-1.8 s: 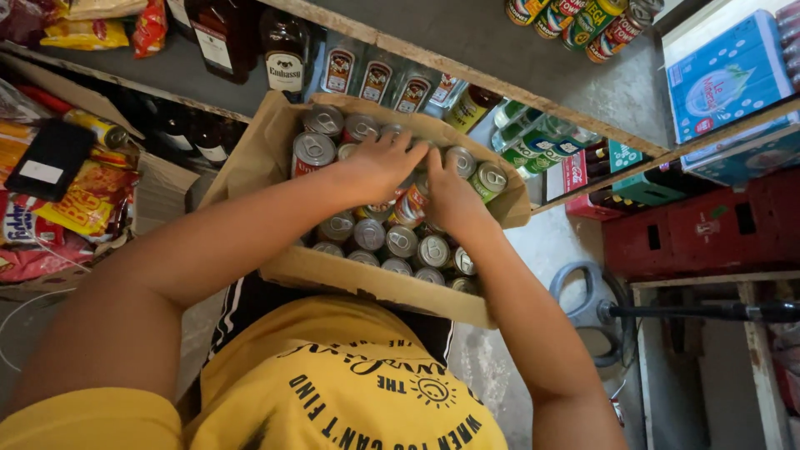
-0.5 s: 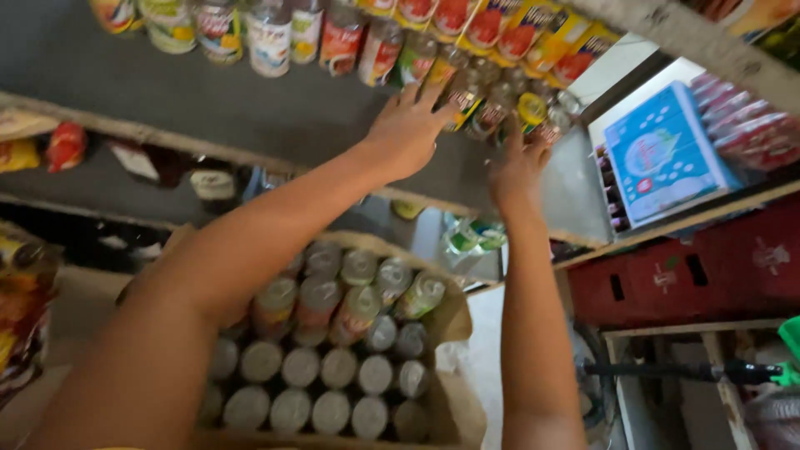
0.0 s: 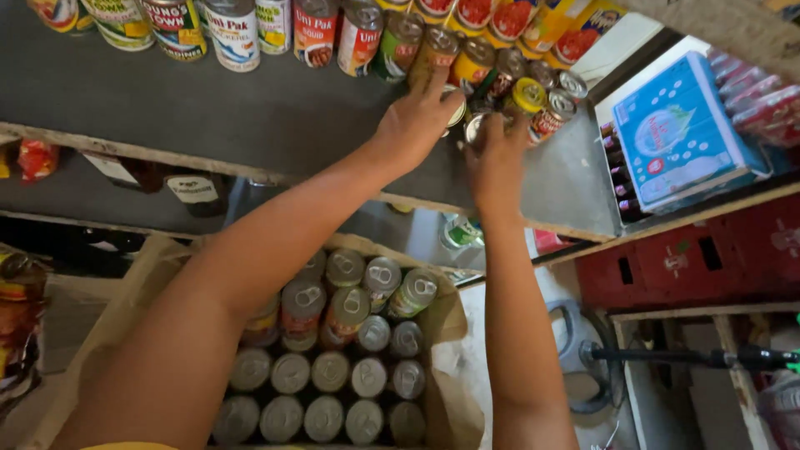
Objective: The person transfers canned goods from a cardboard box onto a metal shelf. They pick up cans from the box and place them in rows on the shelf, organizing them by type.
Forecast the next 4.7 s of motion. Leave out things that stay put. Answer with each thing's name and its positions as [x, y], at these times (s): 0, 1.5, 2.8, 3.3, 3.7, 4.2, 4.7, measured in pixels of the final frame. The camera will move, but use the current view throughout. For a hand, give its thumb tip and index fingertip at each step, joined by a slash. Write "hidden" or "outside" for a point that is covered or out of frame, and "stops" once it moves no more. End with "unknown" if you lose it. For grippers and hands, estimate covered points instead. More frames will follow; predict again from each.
small yellow-label can: [450, 109] [411, 352] [386, 316] stops
dark Young's Town can: [479, 130] [441, 349] [422, 331] stops
green can with yellow lid: [525, 100] hidden [516, 75] [510, 103] [496, 156] [288, 280] [157, 376]
small red-label can: [550, 116] [550, 116] [550, 116] [541, 122] [524, 165] [363, 259] [225, 362]
left hand: [439, 119]/[459, 94] [398, 336]/[431, 316] [483, 116]/[518, 80] [495, 112]/[511, 90] [485, 176]/[511, 127] [312, 289]/[275, 202] [192, 389]/[183, 316]
right hand: [469, 150]/[489, 119] [439, 364]/[444, 323] [535, 146]/[564, 92] [531, 136]/[551, 105] [507, 165]/[526, 157] [367, 260]/[370, 226] [228, 380]/[220, 339]

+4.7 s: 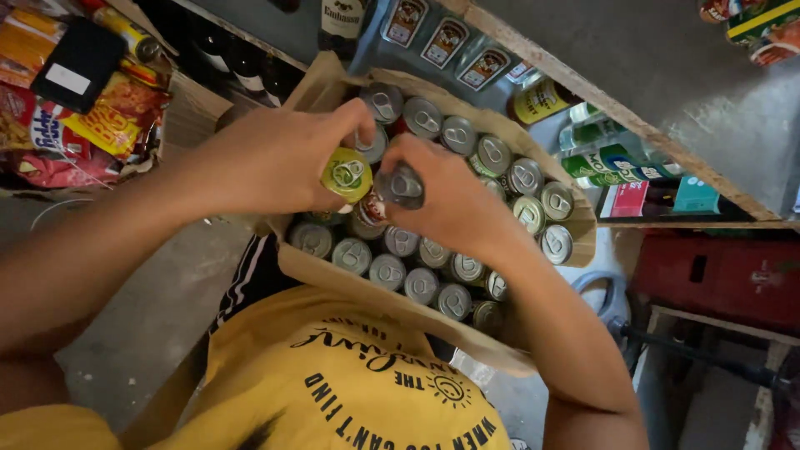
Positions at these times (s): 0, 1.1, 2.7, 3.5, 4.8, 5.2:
Young's Town sardine can: outside outside [580, 87] [472, 211] [429, 219] [429, 219]
white Uni-Pak mackerel can: outside outside [616, 144] [491, 232] [452, 254] [452, 254]
left hand: [347, 207]/[359, 137] [358, 22]/outside [578, 105]/[594, 17] [485, 227]/[508, 168] outside outside
right hand: [384, 212]/[390, 171] [435, 96]/[448, 17] [638, 117]/[719, 75] [499, 231]/[525, 202] outside outside

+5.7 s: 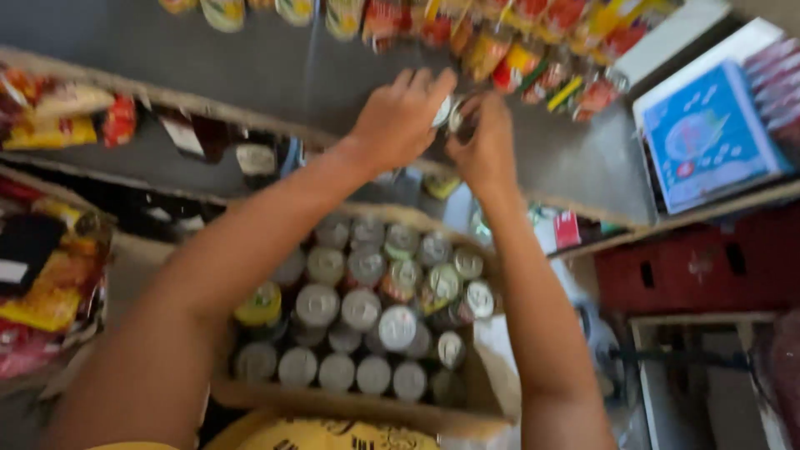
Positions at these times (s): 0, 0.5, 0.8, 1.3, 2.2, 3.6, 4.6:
orange and white Uni-Pak can: [441, 112] [482, 278] [459, 355] [448, 341] [426, 337] stops
green 555 can: [464, 120] [526, 288] [503, 367] [469, 352] [456, 356] stops
large Fresca sardine can: outside outside outside outside outside [264, 250] [252, 354]
white and green Young's Town can: [224, 13] [224, 13] [224, 13] [224, 13] [224, 13] [332, 225] [294, 351]
white and green Young's Town can: [295, 9] [295, 9] [295, 9] [295, 9] [295, 9] [299, 194] hidden
left hand: [429, 122]/[450, 81] [510, 262]/[511, 197] [490, 343]/[498, 282] [437, 336]/[477, 307] [233, 48]/outside [281, 227]/[249, 162] [229, 359]/[263, 319]
right hand: [457, 137]/[471, 112] [534, 272]/[559, 231] [510, 359]/[515, 313] [467, 364]/[477, 315] [330, 109]/[324, 40] [344, 227]/[349, 172] [311, 373]/[267, 323]

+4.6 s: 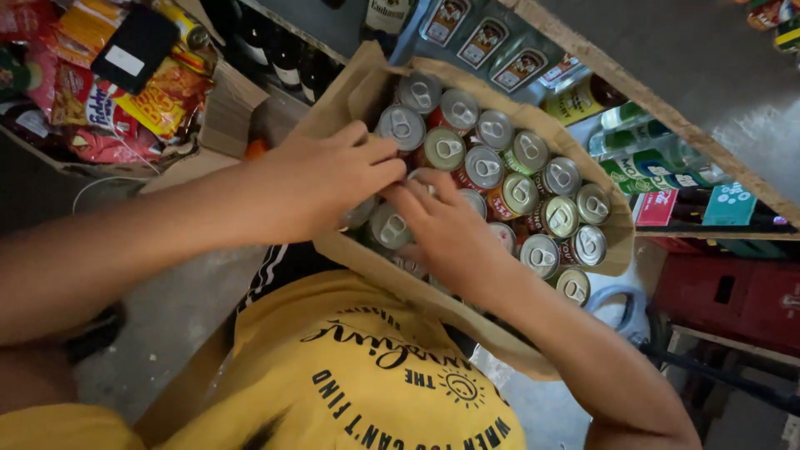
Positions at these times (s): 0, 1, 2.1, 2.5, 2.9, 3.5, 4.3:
white and green Young's Town can: [392, 226] [397, 246] stops
white and yellow Young's Town can: hidden outside [605, 162] [476, 258] [456, 261] [465, 239] [448, 264]
red Uni-Pak squid can: hidden outside [646, 195] [502, 302] [500, 291] [466, 297] [475, 304]
left hand: [345, 208]/[390, 181] outside [602, 162]/[696, 30] [478, 261]/[524, 190] [455, 266]/[487, 218] [425, 269]/[457, 243] [637, 43]/outside
right hand: [409, 253]/[389, 186] outside [660, 202]/[719, 107] [520, 300]/[516, 232] [520, 284]/[509, 235] [462, 326]/[464, 268] [724, 106]/[793, 49]

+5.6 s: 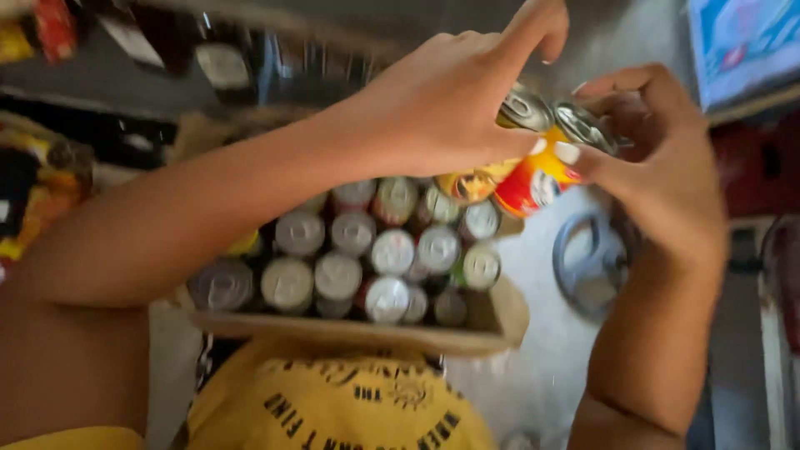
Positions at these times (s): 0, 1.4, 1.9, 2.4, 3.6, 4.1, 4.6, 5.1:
golden 555 can: [494, 148] [414, 315] stops
red and yellow can: [550, 165] [457, 339] stops
left hand: [536, 137]/[552, 36] outside outside outside outside outside outside outside
right hand: [569, 158]/[590, 97] outside outside outside outside outside outside outside

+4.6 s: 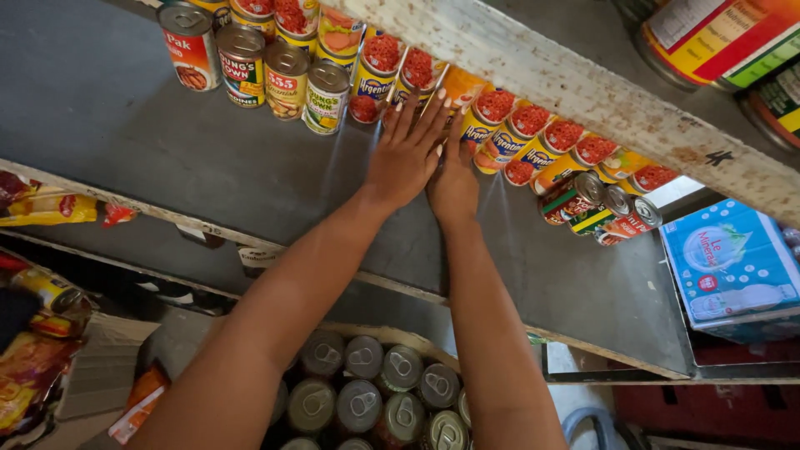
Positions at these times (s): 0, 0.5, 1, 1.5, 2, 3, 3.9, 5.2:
light green Fresca can: [400, 369] [400, 369] [400, 369] [400, 369] [400, 369] [422, 383] [493, 229] [434, 188]
dark red and green Young's Town can: [439, 385] [439, 385] [439, 385] [439, 385] [439, 385] [460, 425] [578, 275] [471, 204]
left hand: [440, 148]/[448, 104] [427, 134]/[403, 82] [423, 136]/[414, 84] [434, 136]/[424, 81] [456, 352]/[474, 293] outside/[426, 402] [540, 304]/[510, 229] [425, 234]/[418, 189]
right hand: [434, 151]/[466, 113] [440, 169]/[471, 112] [441, 169]/[470, 112] [440, 155]/[469, 110] [426, 223]/[439, 168] outside/[477, 422] [628, 337]/[658, 281] [465, 238]/[479, 212]

